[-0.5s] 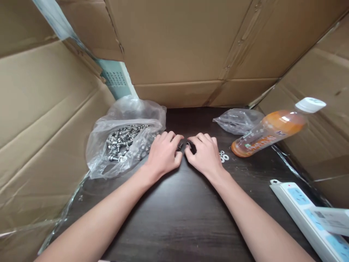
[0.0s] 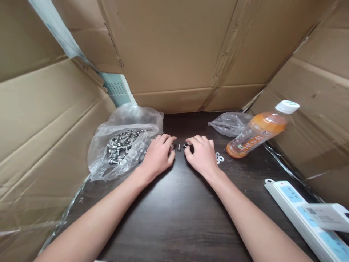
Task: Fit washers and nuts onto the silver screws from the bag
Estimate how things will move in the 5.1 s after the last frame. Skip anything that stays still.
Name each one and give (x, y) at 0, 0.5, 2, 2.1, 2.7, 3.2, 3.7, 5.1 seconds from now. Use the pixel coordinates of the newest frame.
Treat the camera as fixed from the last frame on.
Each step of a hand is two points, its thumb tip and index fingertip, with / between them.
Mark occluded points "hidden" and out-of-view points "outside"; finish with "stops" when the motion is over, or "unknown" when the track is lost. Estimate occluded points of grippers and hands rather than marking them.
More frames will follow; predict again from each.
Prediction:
silver screw: hidden hidden (181, 155) (178, 156) (181, 157) (179, 154) (179, 153) (170, 150)
flat silver washer: (189, 143) (189, 143) (189, 143) (189, 143) (188, 151) (187, 149) (180, 153) (171, 151)
left hand: (171, 149)/(176, 139) (172, 153)/(179, 146) (179, 157)/(178, 156) (176, 158)/(176, 157) (178, 160)/(177, 158) (176, 158)/(175, 157) (178, 156)/(176, 156) (171, 149)/(167, 150)
right hand: (188, 146)/(185, 143) (190, 147)/(187, 147) (198, 145)/(194, 145) (192, 144)/(191, 144) (189, 152)/(188, 150) (187, 151)/(184, 150) (182, 153)/(178, 150) (196, 146)/(190, 147)

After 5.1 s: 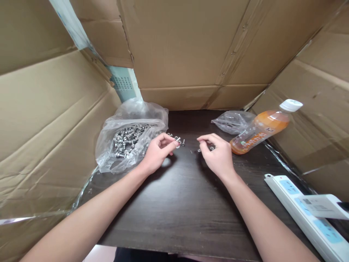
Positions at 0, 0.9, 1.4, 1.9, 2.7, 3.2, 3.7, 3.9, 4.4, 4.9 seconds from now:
silver screw: (178, 144) (185, 152) (182, 151) (181, 152) (181, 152) (182, 151) (183, 152) (182, 151) (184, 153) (186, 152)
flat silver washer: (178, 146) (183, 152) hidden hidden hidden hidden hidden hidden hidden hidden
small silver nut: hidden (203, 151) (184, 151) (182, 152) (183, 152) (184, 151) stops
left hand: (179, 143)/(174, 145) (183, 155)/(182, 155) (183, 152)/(180, 153) (181, 152)/(179, 153) (181, 154)/(179, 155) (182, 153)/(180, 155) stops
right hand: (202, 141)/(196, 142) (207, 152)/(202, 152) (184, 150)/(184, 149) (182, 153)/(183, 150) (184, 153)/(183, 149) (185, 150)/(183, 151) (186, 147)/(189, 159) (186, 149)/(190, 164) (189, 155)/(189, 154) (194, 147)/(196, 144)

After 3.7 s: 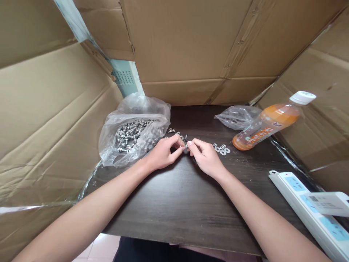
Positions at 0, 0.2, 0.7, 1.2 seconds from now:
right hand: (188, 142)/(191, 154) (188, 144)/(192, 159) (191, 150)/(192, 149) (196, 142)/(198, 139)

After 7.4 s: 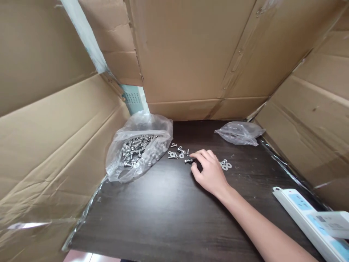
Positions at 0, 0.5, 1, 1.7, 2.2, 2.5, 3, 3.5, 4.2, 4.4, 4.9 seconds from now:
right hand: (195, 161)/(190, 158) (193, 163)/(189, 162) (190, 166)/(187, 165) (192, 165)/(189, 164) stops

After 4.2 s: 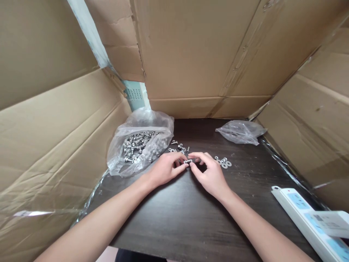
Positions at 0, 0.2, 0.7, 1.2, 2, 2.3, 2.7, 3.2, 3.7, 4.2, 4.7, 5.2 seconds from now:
right hand: (193, 162)/(188, 157) (193, 162)/(188, 158) (196, 162)/(189, 159) (195, 164)/(188, 157) (193, 161)/(190, 160) (192, 160)/(191, 166) (193, 165)/(191, 169) (191, 165)/(190, 166) stops

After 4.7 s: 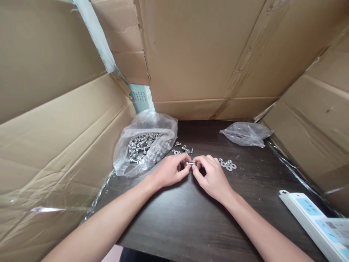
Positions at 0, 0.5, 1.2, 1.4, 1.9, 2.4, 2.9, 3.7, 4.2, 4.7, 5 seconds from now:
right hand: (194, 166)/(193, 166) (193, 165)/(193, 167) (193, 164)/(193, 168) (194, 162)/(196, 172) (193, 168)/(198, 174) (192, 165)/(198, 176) (192, 165)/(198, 178) (195, 166)/(199, 178) (195, 165)/(200, 177) (195, 163)/(197, 174) (196, 163)/(196, 170)

